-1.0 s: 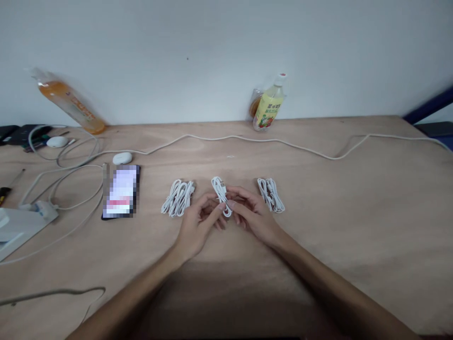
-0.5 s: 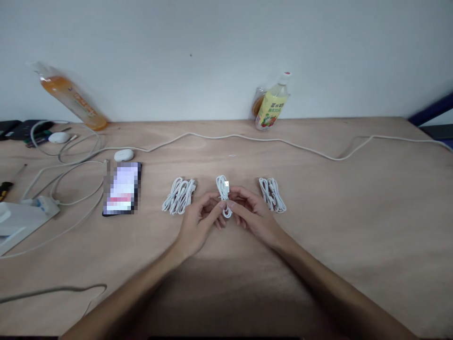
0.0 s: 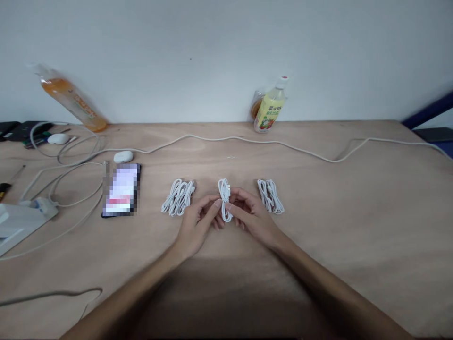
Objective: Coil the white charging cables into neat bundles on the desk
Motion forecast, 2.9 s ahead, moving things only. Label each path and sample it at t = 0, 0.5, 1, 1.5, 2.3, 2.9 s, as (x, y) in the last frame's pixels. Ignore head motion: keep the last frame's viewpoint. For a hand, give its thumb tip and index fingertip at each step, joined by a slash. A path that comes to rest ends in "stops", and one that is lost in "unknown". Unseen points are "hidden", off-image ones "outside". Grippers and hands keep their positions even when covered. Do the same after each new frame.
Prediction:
coiled white charging cable: (225, 199) (224, 200) (224, 201) (223, 200) (242, 194) (244, 195)
left hand: (226, 200)/(228, 207) (225, 199)/(226, 210) (225, 199)/(226, 209) (225, 199)/(226, 206) (221, 197)/(227, 201) (218, 191)/(223, 197)
right hand: (222, 204)/(218, 198) (221, 205)/(217, 198) (221, 205)/(217, 199) (220, 205)/(221, 197) (241, 198)/(236, 190) (246, 204)/(240, 206)

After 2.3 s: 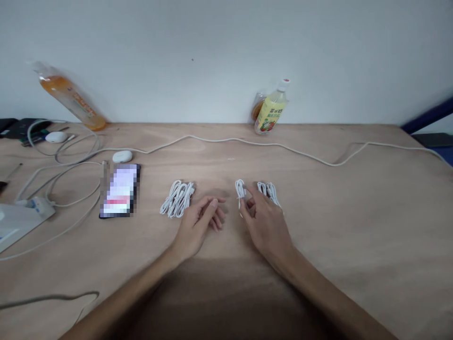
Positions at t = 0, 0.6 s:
right hand: (241, 200)/(236, 191) (245, 206)/(240, 208)

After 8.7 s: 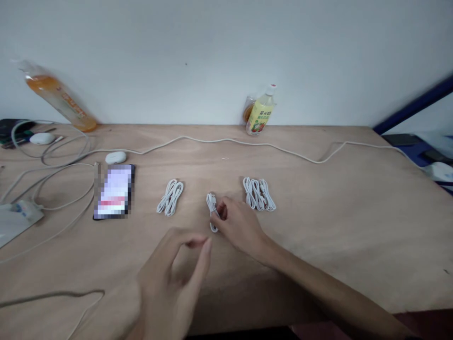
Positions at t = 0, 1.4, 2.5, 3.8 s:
coiled white charging cable: (212, 212) (215, 209) (216, 199) (213, 200)
left hand: (201, 246)/(201, 238) (214, 201)/(212, 205) (217, 204)/(220, 202) (219, 207)/(216, 196)
right hand: (213, 216)/(215, 219) (214, 213)/(221, 215) (216, 211)/(218, 209) (219, 202)/(218, 205)

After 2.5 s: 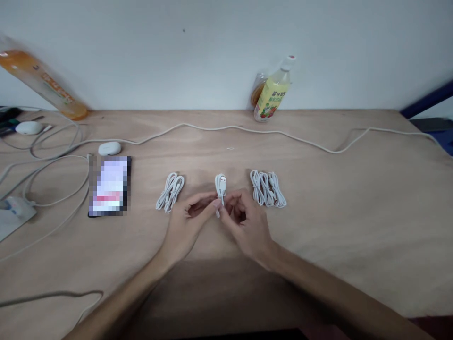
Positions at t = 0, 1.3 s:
right hand: (220, 207)/(223, 206) (223, 198)/(222, 201)

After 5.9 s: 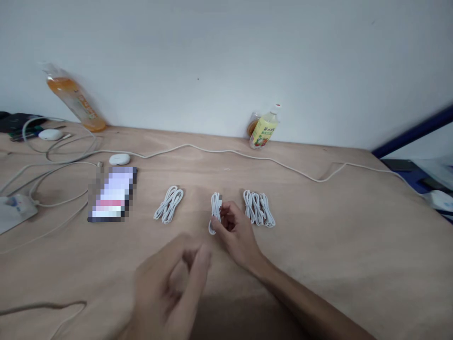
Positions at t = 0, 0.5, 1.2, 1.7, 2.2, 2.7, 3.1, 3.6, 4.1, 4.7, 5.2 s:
coiled white charging cable: (215, 212) (222, 207) (214, 204) (217, 207) (216, 207) (215, 208) (215, 210) (215, 210) (213, 209) (214, 208) (215, 205)
right hand: (212, 220)/(214, 216) (215, 213)/(220, 212) (217, 214)/(214, 209) (220, 210)/(219, 212) (220, 208)/(220, 211) (221, 209)/(220, 212) (222, 213)/(217, 214) (222, 213)/(217, 215) (220, 211)/(217, 216) stops

